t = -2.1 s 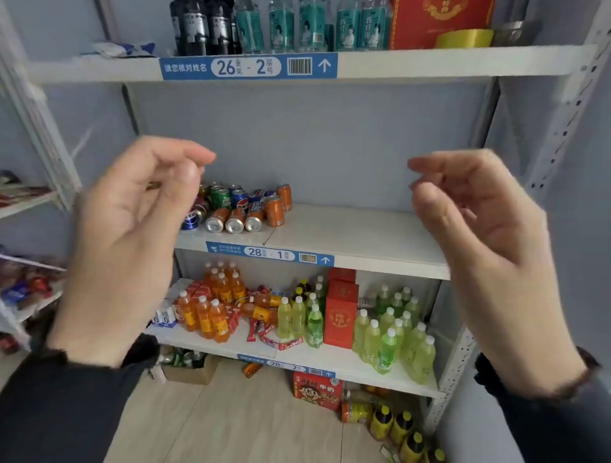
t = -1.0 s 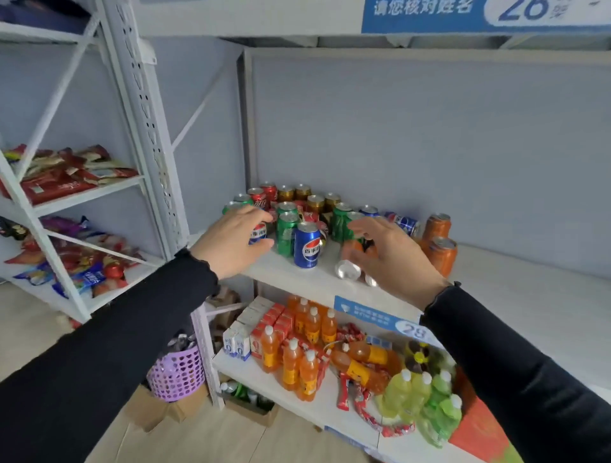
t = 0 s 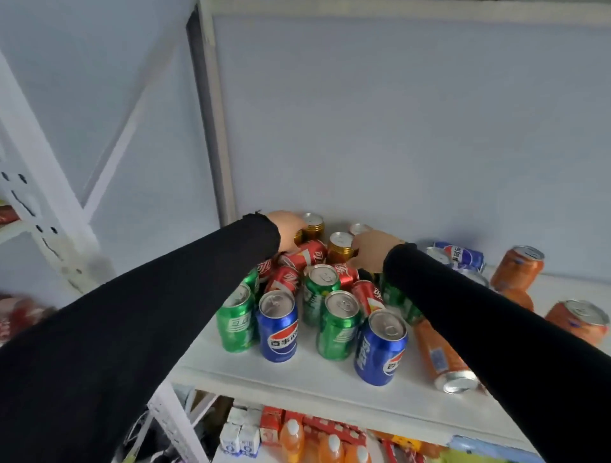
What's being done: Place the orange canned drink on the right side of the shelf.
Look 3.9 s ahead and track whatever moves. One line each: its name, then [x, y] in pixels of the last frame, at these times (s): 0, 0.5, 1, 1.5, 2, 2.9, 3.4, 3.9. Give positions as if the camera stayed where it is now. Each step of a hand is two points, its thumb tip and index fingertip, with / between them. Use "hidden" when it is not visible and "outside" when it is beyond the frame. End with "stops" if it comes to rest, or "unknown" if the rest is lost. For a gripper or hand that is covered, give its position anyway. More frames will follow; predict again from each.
red Coca-Cola can: [305, 254] [309, 255] [308, 249] [302, 246] [298, 247] [299, 242] stops
red Coca-Cola can: [344, 274] [338, 276] [332, 270] [328, 261] [332, 257] stops
red Coca-Cola can: [284, 280] [284, 280] [284, 280] [284, 280] [284, 280] [288, 273] [287, 273] [289, 266]
red Coca-Cola can: [368, 297] [368, 297] [368, 297] [368, 297] [368, 297] [365, 286] stops
left hand: [299, 251]/[302, 241] [315, 252]/[320, 232] [312, 258]/[318, 235] [307, 251]/[312, 224] [297, 252]/[299, 225] [295, 288]/[296, 257] [283, 274]/[282, 263] [356, 237]/[355, 231]
right hand: [345, 263]/[357, 259] [329, 264]/[353, 269] [344, 256]/[353, 260] [328, 252]/[319, 244] [341, 258]/[335, 236] [365, 294]/[368, 261] [365, 282]/[371, 271] [410, 229]/[407, 227]

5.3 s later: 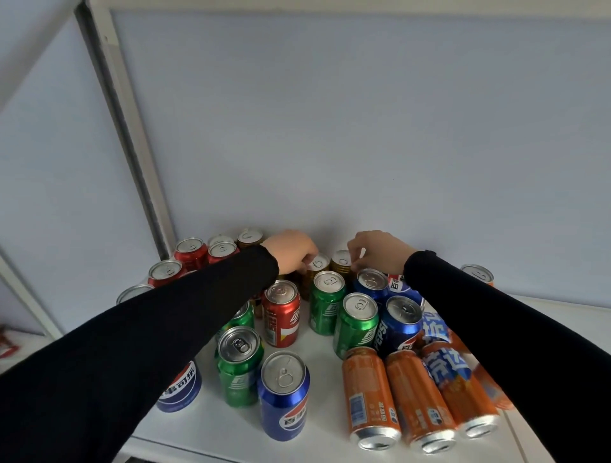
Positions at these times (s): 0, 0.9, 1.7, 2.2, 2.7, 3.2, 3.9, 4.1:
orange Fanta can: [439, 329] [439, 329] [439, 329] [439, 329] [439, 329] [439, 329] [440, 325] [435, 318]
blue Pepsi can: [409, 306] [409, 306] [435, 300] [417, 287] [411, 282] [396, 271] stops
blue Pepsi can: [401, 284] [401, 284] [420, 275] [426, 271] [433, 270] stops
left hand: [302, 268]/[301, 264] [400, 279]/[385, 255] [416, 287]/[383, 276] [405, 281]/[379, 267] [397, 260]/[397, 260] [412, 263]/[404, 251] [408, 376]/[353, 371] [394, 380]/[352, 366]
right hand: [353, 266]/[357, 265] [460, 268]/[447, 264] [424, 277]/[390, 259] [430, 283]/[412, 257] [436, 263]/[439, 251] [461, 247]/[457, 249] [431, 343]/[406, 315] [435, 337]/[405, 301]

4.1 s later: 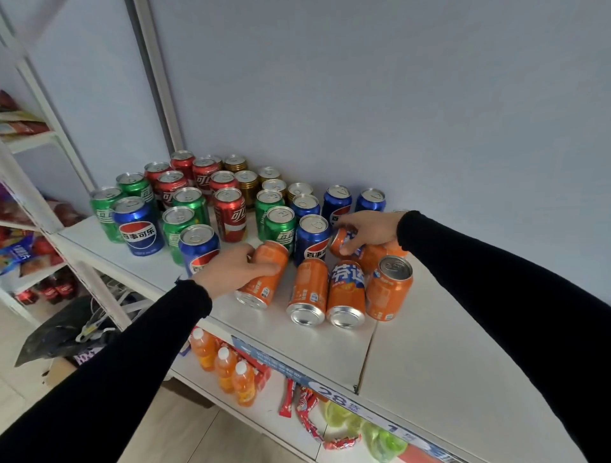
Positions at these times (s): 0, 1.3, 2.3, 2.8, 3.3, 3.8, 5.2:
orange Fanta can: [264, 274] [255, 253] [255, 253] [255, 253] [254, 243] [257, 268] outside
orange Fanta can: [309, 291] [309, 291] [291, 287] [292, 287] [291, 283] [290, 294] outside
orange Fanta can: [347, 293] [346, 294] [340, 274] stops
orange Fanta can: [351, 244] [350, 224] stops
left hand: [283, 268]/[265, 259] [333, 287]/[316, 279] [289, 313]/[273, 260] [254, 301]/[246, 268] [277, 263]/[241, 229] [264, 288]/[254, 241] outside
right hand: [337, 253]/[332, 227] [328, 279]/[341, 270] [335, 261]/[341, 230] [315, 313]/[321, 286] [271, 305]/[305, 273] [267, 313]/[307, 283] outside

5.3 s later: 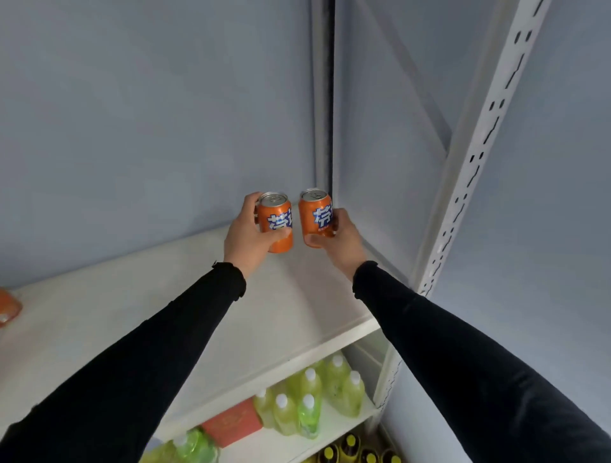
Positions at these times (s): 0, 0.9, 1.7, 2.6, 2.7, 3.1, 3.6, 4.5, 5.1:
orange Fanta can: [275, 222] [285, 197] [284, 192] stops
orange Fanta can: [316, 218] [310, 191] [310, 183] stops
orange Fanta can: outside outside outside outside outside outside [84, 304] [292, 211] [292, 206]
orange Fanta can: outside outside outside outside outside outside [159, 286] [320, 202] [317, 197]
left hand: [291, 230]/[269, 197] [299, 203]/[281, 178] [149, 326]/[144, 306] outside outside outside [89, 327]/[57, 274] [307, 219]/[287, 189] [282, 225]/[261, 197]
right hand: [309, 241]/[324, 219] [302, 208]/[310, 190] [203, 301]/[198, 282] outside outside outside [136, 322]/[172, 280] [306, 224]/[325, 205] [307, 213]/[322, 183]

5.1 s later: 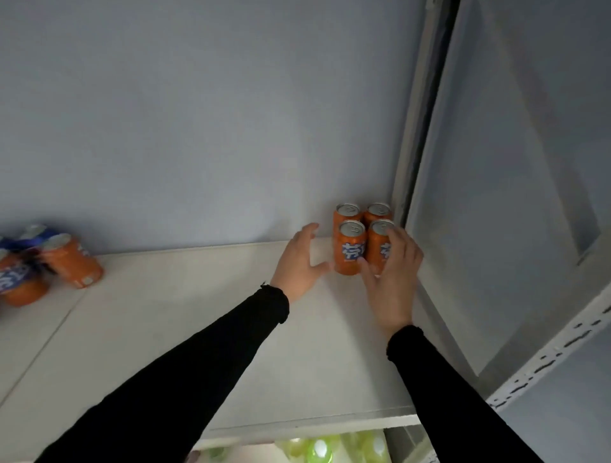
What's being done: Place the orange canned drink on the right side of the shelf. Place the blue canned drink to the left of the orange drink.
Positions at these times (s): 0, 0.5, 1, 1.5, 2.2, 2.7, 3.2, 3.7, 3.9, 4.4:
orange Fanta can: [17, 279] [17, 279] [17, 279] [16, 280] [110, 273] [309, 287] [353, 271] stops
orange Fanta can: [72, 261] [72, 261] [72, 261] [72, 265] [148, 265] [368, 281] [391, 267] [390, 267] stops
left hand: [332, 264]/[318, 227] [103, 315]/[96, 286] outside [5, 288]/[1, 246] [94, 288]/[97, 252] [308, 302]/[310, 259] [363, 282]/[358, 240] [361, 287]/[357, 238] [322, 284]/[323, 241] [62, 333]/[65, 299]
right hand: [362, 258]/[388, 229] [143, 305]/[153, 275] [55, 289]/[89, 256] [42, 291]/[90, 258] [126, 292]/[154, 272] [339, 307]/[373, 287] [369, 293]/[396, 272] [376, 289]/[404, 266] [369, 281]/[387, 252] [102, 330]/[113, 299]

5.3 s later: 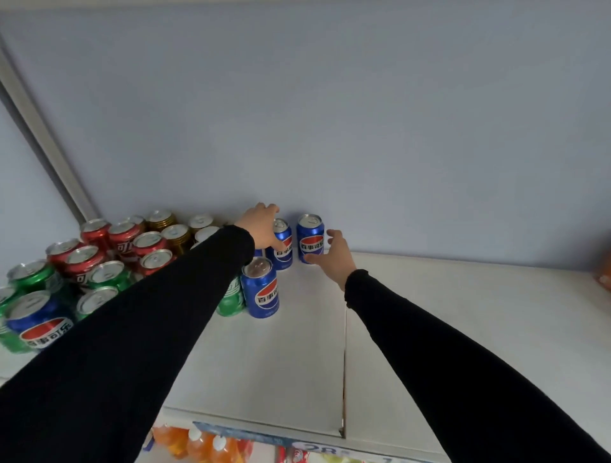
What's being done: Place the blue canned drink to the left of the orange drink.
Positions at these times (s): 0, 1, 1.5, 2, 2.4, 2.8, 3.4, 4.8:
blue Pepsi can: [280, 244] [412, 249] [540, 267] [552, 261] stops
blue Pepsi can: [310, 239] [479, 258] [576, 270] [582, 262] [585, 267] stops
blue Pepsi can: [245, 249] [245, 249] [245, 249] [245, 249] [245, 249] [245, 249] [245, 249] [433, 278]
blue Pepsi can: [260, 287] [260, 287] [260, 287] [260, 287] [260, 287] [260, 287] [260, 287] [495, 294]
left hand: [284, 248]/[276, 210] [423, 261]/[422, 230] [562, 277]/[553, 250] [573, 269]/[563, 244] [576, 271]/[561, 229] [444, 287]/[437, 251] [223, 285]/[223, 237] [445, 280]/[440, 252]
right hand: [303, 258]/[326, 234] [464, 269]/[491, 257] [571, 283]/[589, 273] [589, 275]/[594, 266] [597, 295]/outside [478, 306]/[478, 279] [272, 318]/[290, 279] [471, 314]/[501, 297]

